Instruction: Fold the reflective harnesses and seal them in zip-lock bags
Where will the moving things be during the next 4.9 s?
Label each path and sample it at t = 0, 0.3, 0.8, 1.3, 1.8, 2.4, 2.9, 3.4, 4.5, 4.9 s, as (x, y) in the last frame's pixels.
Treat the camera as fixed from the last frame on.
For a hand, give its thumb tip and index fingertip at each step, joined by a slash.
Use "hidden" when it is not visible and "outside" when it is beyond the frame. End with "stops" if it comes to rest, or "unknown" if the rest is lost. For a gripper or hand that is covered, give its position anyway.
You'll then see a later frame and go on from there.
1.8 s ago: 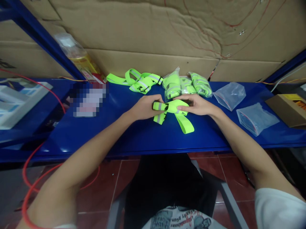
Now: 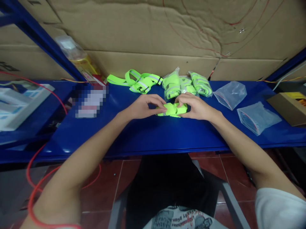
left hand: (166, 113)/(164, 112) (166, 118)/(168, 107) (168, 118)/(168, 106) (168, 111)/(167, 106) (169, 106)/(167, 109) (168, 103)/(164, 110) (168, 103)/(168, 108) (170, 106)/(159, 114) (168, 105)/(171, 102) (168, 101)/(172, 100)
right hand: (176, 118)/(181, 110) (177, 114)/(173, 104) (176, 122)/(173, 108) (174, 119)/(169, 104) (174, 116)/(169, 104) (174, 115)/(168, 103) (173, 115)/(167, 99) (183, 107)/(184, 90) (175, 112)/(169, 101) (174, 111)/(170, 98)

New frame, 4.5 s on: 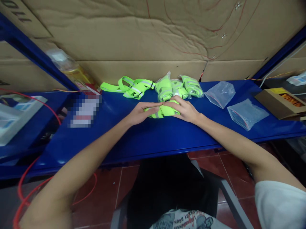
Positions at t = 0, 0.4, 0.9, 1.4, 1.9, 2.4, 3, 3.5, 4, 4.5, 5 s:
neon green reflective harness: (164, 111) (164, 108) (153, 96) (157, 95) (168, 113) (165, 105) (162, 102) stops
clear zip-lock bag: (220, 94) (220, 94) (216, 99) (207, 93) (194, 83) (193, 87) (196, 90) (194, 91) (193, 94) (191, 95) (187, 90)
left hand: (161, 109)/(164, 105) (160, 104)/(165, 103) (147, 90)/(152, 92) (151, 93)/(154, 92) (161, 106)/(168, 105) (158, 100)/(163, 101) (157, 98)/(159, 98) (157, 101)/(159, 98) (153, 92)/(158, 97) (156, 98)/(159, 98) (159, 105)/(160, 96)
right hand: (169, 114)/(162, 104) (167, 114)/(162, 101) (201, 90)/(205, 81) unknown

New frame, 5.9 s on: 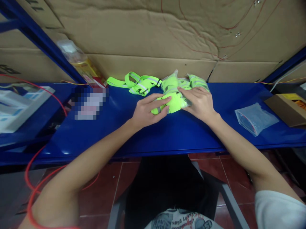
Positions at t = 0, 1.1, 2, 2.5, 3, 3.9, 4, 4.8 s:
neon green reflective harness: (172, 103) (169, 108) (180, 105) (174, 113) (172, 118) (170, 119) stops
clear zip-lock bag: (193, 95) (184, 107) (182, 105) (175, 112) (173, 115) (169, 116) (170, 116) (167, 114)
left hand: (167, 108)/(171, 100) (165, 102)/(168, 105) (175, 114)/(178, 104) (170, 101)/(169, 98) (170, 100)/(170, 102) (163, 93)/(159, 97) stops
right hand: (176, 107)/(175, 88) (162, 114)/(162, 99) (171, 106)/(168, 100) (178, 91)/(174, 91) (172, 99)/(170, 97) (175, 94)/(175, 97) (176, 94)/(176, 96) (179, 92)/(179, 94)

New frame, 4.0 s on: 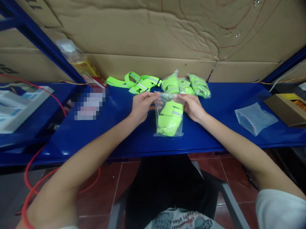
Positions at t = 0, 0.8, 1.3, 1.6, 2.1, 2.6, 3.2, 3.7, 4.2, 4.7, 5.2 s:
neon green reflective harness: (170, 118) (169, 117) (171, 119) (171, 120) (172, 124) (174, 125) (175, 131) (174, 132) (173, 130) (173, 131) (172, 134)
clear zip-lock bag: (170, 116) (169, 114) (170, 116) (172, 118) (172, 123) (174, 123) (175, 129) (174, 131) (173, 128) (174, 129) (174, 132)
left hand: (162, 93)/(158, 97) (161, 94)/(158, 95) (163, 96)/(160, 96) (166, 99)/(164, 99) (168, 102)/(164, 104) (168, 101)/(165, 103) (172, 107)/(169, 108) (172, 108)/(169, 108) (170, 105)/(168, 106) (172, 106)/(170, 107) (173, 107)/(171, 108)
right hand: (177, 94)/(176, 96) (179, 92)/(179, 94) (177, 96)/(177, 95) (176, 97)/(175, 97) (172, 101)/(173, 100) (171, 102)/(172, 101) (174, 110)/(173, 109) (173, 109)/(175, 110) (175, 109)/(176, 109) (173, 111)/(174, 110) (173, 113)/(175, 112)

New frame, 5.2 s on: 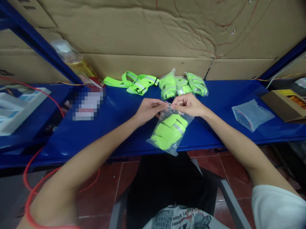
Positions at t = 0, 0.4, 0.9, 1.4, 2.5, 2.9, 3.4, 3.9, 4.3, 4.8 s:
neon green reflective harness: (169, 132) (169, 132) (169, 128) (173, 120) (167, 80) (186, 82) (185, 79) stops
clear zip-lock bag: (170, 129) (169, 130) (169, 126) (175, 118) (165, 77) (187, 80) (185, 78) stops
neon green reflective harness: (135, 83) (135, 83) (135, 83) (135, 83) (135, 83) (136, 83) (136, 84) (165, 87) (174, 90) (171, 111)
left hand: (171, 105)/(168, 107) (170, 106)/(166, 108) (172, 106)/(168, 112) (170, 123)/(170, 118) (157, 92)/(159, 89) (146, 93)/(136, 81) (144, 91)/(139, 87) (148, 83)/(158, 94) (156, 96)/(163, 95) (169, 108)/(167, 91)
right hand: (170, 111)/(173, 110) (167, 110)/(170, 113) (168, 103)/(168, 106) (176, 91)/(178, 97) (174, 93)/(174, 96) (190, 80)/(195, 89) (178, 95)/(177, 88) (170, 95)/(169, 92) (169, 107)/(166, 96) (171, 104)/(166, 100)

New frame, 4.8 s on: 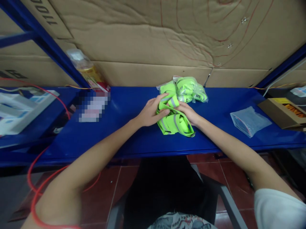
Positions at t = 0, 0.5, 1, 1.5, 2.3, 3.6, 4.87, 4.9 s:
neon green reflective harness: (172, 114) (155, 103) (159, 104) (155, 111) (161, 114) (160, 112) (163, 105) (164, 105)
left hand: (170, 112)/(169, 96) (151, 87)/(149, 98) (150, 85)/(147, 95) (135, 84)/(126, 90) (139, 90)/(130, 82) (149, 122)/(154, 110) (156, 99)/(155, 96) (160, 107)/(159, 101)
right hand: (172, 109)/(168, 105) (182, 94)/(177, 99) (166, 129)/(159, 112) (167, 124)/(172, 120) (179, 112)/(174, 114) (170, 118)/(174, 110) (174, 129)/(174, 114) (175, 131)/(173, 114)

